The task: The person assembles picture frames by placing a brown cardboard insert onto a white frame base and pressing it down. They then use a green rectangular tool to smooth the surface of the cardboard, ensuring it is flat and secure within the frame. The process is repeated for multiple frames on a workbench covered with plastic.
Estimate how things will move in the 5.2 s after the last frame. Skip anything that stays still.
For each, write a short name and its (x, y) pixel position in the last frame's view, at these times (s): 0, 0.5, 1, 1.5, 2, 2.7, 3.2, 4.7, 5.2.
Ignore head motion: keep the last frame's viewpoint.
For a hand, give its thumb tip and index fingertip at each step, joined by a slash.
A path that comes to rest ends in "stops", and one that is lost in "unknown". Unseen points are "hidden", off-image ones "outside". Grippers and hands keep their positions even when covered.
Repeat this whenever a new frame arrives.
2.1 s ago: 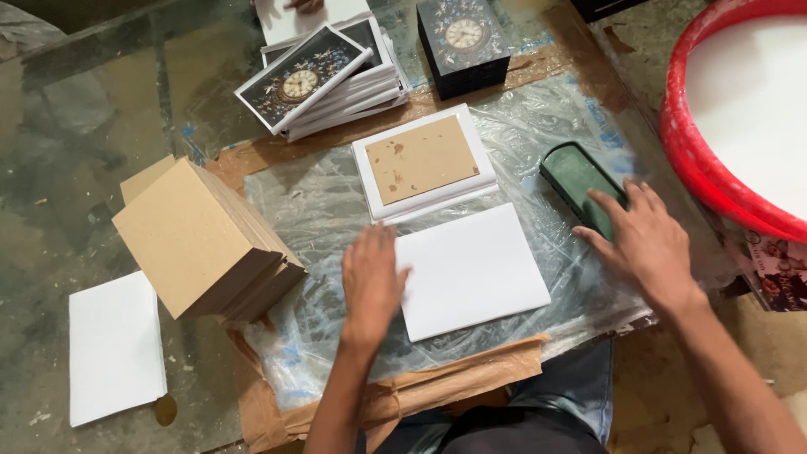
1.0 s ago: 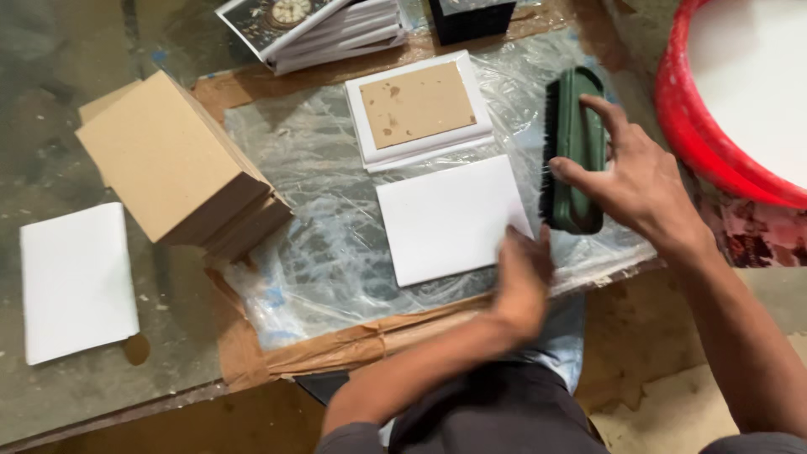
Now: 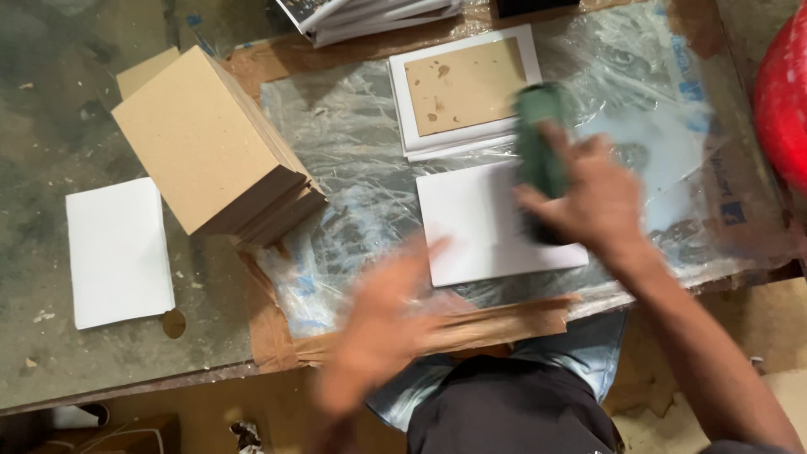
green brush: (542, 161) (442, 217) (640, 174) (646, 178) stops
brown cardboard insert: (195, 140) (195, 140) (195, 140) (189, 132) (266, 119) (491, 224) stops
left hand: (452, 301)/(444, 241) (417, 268)/(425, 250) (368, 223)/(363, 202) (268, 167)/(207, 192) (243, 241)/(242, 215) (448, 287)/(466, 254) (439, 292)/(470, 252) (439, 224)/(409, 193) (441, 224)/(415, 208)
right hand: (523, 194)/(544, 129) (437, 255)/(439, 198) (604, 198)/(633, 149) (589, 249)/(604, 211) (520, 300)/(509, 267) (553, 248)/(546, 217) (553, 252)/(548, 218) (492, 257)/(484, 226) (494, 259)/(485, 227)

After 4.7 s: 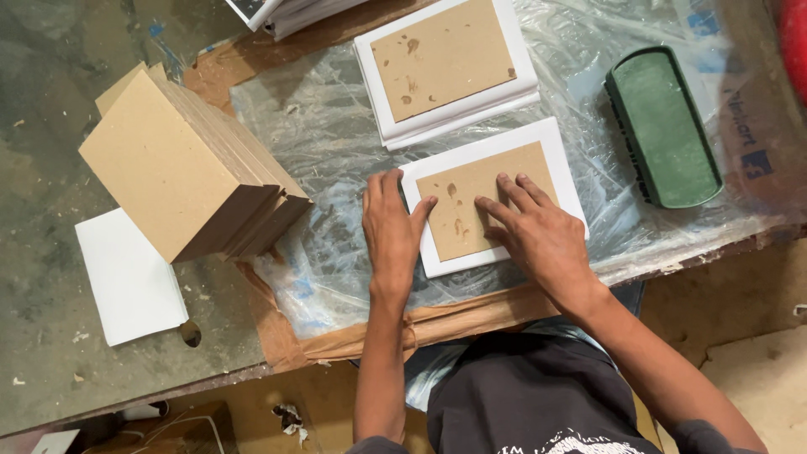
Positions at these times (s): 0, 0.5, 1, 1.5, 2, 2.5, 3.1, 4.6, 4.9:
green brush: (663, 127) (663, 127) (663, 127) (663, 127) (663, 127) (663, 127) (663, 127) (648, 137) (553, 143)
brown cardboard insert: (488, 202) (490, 200) (487, 200) (492, 198) (490, 199) (491, 196) (442, 59) (432, 60) (432, 60)
white paper sheet: (490, 198) (494, 197) (491, 197) (493, 195) (493, 198) (493, 195) (444, 61) (434, 63) (434, 63)
left hand: (432, 200)/(396, 170) (435, 199)/(405, 186) (450, 233)/(408, 201) (434, 221)/(416, 200) (427, 194)/(413, 197) (457, 232)/(413, 175) (403, 90)/(367, 40) (489, 234)/(496, 177) (616, 228)/(608, 213)
right hand: (492, 231)/(480, 199) (494, 233)/(482, 200) (491, 232)/(480, 199) (492, 230)/(483, 196) (492, 231)/(488, 194) (503, 230)/(501, 193) (607, 236)/(615, 187) (606, 162)/(645, 92) (519, 170)/(580, 68)

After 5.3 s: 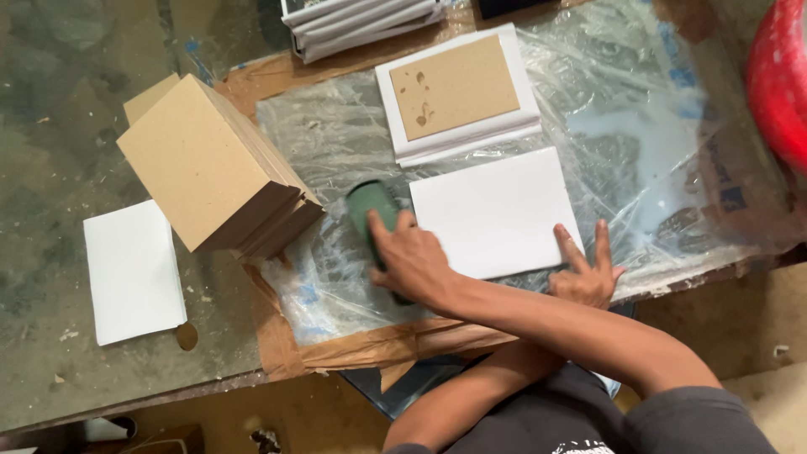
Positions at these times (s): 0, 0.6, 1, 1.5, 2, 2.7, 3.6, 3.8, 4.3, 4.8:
green brush: (381, 237) (634, 151) (644, 149) (644, 149) (644, 149) (644, 149) (644, 149) (644, 149) (644, 149) (623, 154)
brown cardboard insert: (193, 163) (178, 161) (196, 135) (485, 219) (490, 218) (491, 214) (485, 212) (488, 210) (436, 85) (427, 94)
white paper sheet: (496, 216) (496, 216) (496, 216) (496, 216) (496, 216) (493, 214) (486, 211) (491, 209) (439, 88) (429, 98)
left hand: (582, 280)/(564, 252) (259, 170)/(203, 202) (208, 206)/(199, 188) (450, 277)/(464, 245) (451, 280)/(469, 247) (436, 210)/(404, 179) (448, 245)/(420, 209) (449, 250)/(415, 207) (400, 117)/(385, 83) (431, 255)/(413, 197)
right hand: (373, 274)/(376, 207) (619, 192)/(628, 174) (567, 248)/(559, 227) (548, 244)/(545, 213) (560, 243)/(549, 210) (494, 244)/(489, 212) (488, 242)/(498, 198) (492, 238)/(495, 200) (596, 228)/(604, 191) (593, 196)/(628, 149)

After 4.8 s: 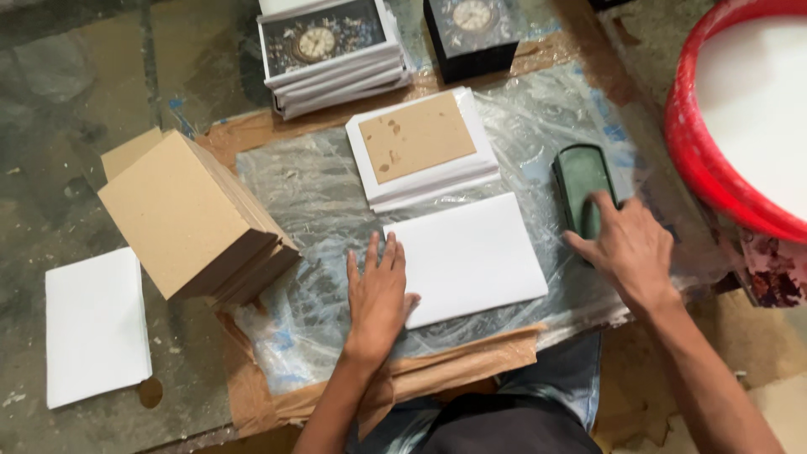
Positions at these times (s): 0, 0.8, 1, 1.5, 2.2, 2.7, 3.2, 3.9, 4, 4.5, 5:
green brush: (588, 199) (604, 212) (550, 214) (358, 287) (589, 220) stops
brown cardboard insert: (174, 213) (174, 213) (174, 213) (174, 213) (174, 213) (174, 213) (158, 214) (455, 271) stops
white paper sheet: (465, 260) (465, 260) (465, 260) (465, 260) (453, 271) stops
left hand: (415, 295)/(398, 238) (476, 311)/(483, 263) (562, 312)/(560, 312) (584, 311)/(569, 275) (391, 280)/(363, 255) (392, 280)/(378, 257) (231, 219)/(182, 248) (418, 317)/(430, 284) (422, 325)/(434, 290) (424, 332)/(437, 294) (408, 274)/(384, 241)
right hand: (564, 236)/(591, 194) (572, 235)/(603, 180) (526, 250)/(574, 177) (357, 330)/(364, 264) (545, 264)/(579, 213) (513, 283)/(521, 231) (525, 294)/(532, 244) (524, 282)/(520, 251) (520, 286)/(513, 259) (518, 292)/(503, 262) (481, 278)/(477, 247)

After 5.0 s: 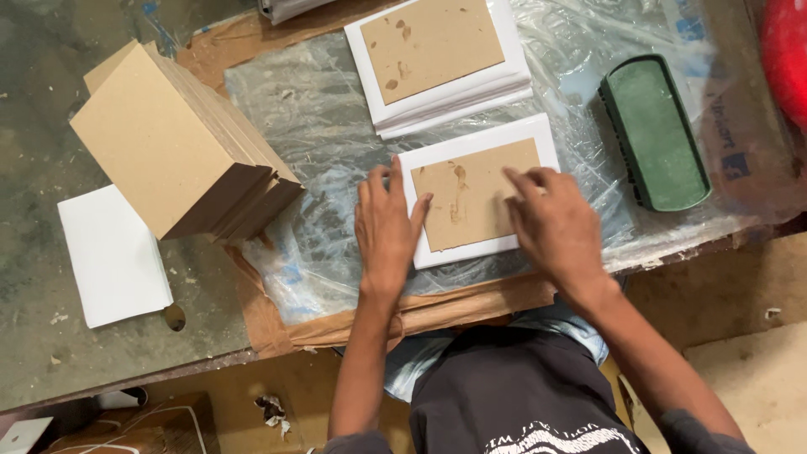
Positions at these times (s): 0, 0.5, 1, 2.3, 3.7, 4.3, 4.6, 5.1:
brown cardboard insert: (479, 195) (478, 196) (479, 194) (479, 195) (469, 102) (438, 45) stops
white paper sheet: (479, 192) (480, 193) (480, 191) (480, 192) (473, 106) (438, 47) stops
stack of white paper: hidden hidden hidden hidden (495, 200) (495, 200) (465, 198) (463, 194)
left hand: (427, 201)/(401, 164) (422, 198)/(392, 175) (426, 223)/(394, 193) (406, 201)/(399, 198) (426, 153)/(386, 93) (401, 141)/(336, 105) (420, 222)/(383, 186) (431, 233)/(396, 202)
right hand: (511, 206)/(509, 170) (492, 231)/(487, 196) (489, 229)/(486, 193) (490, 226)/(487, 193) (577, 220)/(578, 187) (602, 209)/(607, 169) (549, 189)/(558, 145) (541, 184)/(545, 143)

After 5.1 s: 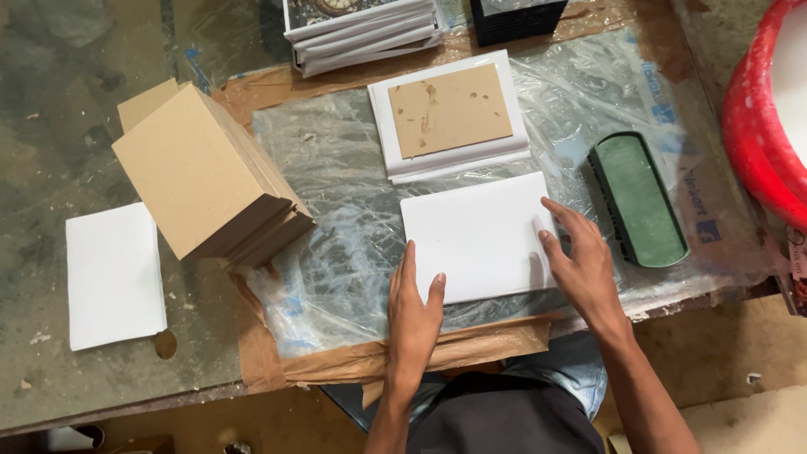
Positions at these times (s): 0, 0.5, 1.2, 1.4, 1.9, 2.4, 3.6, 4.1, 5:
green brush: (638, 199) (638, 199) (638, 199) (638, 199) (638, 199) (705, 212) (596, 184) (458, 212) (522, 204)
left hand: (440, 275)/(407, 244) (437, 275)/(411, 245) (530, 187)/(538, 151) (531, 190)/(546, 158) (460, 265)/(454, 202) (442, 283)/(429, 218) (443, 284)/(429, 218) (442, 284)/(426, 218) (630, 257)/(611, 228)
right hand: (543, 235)/(546, 199) (548, 240)/(555, 202) (555, 286)/(572, 231) (556, 285)/(578, 239) (620, 245)/(651, 204) (668, 240)/(720, 211) (587, 228)/(614, 183) (449, 259)/(456, 206) (500, 242)/(530, 176)

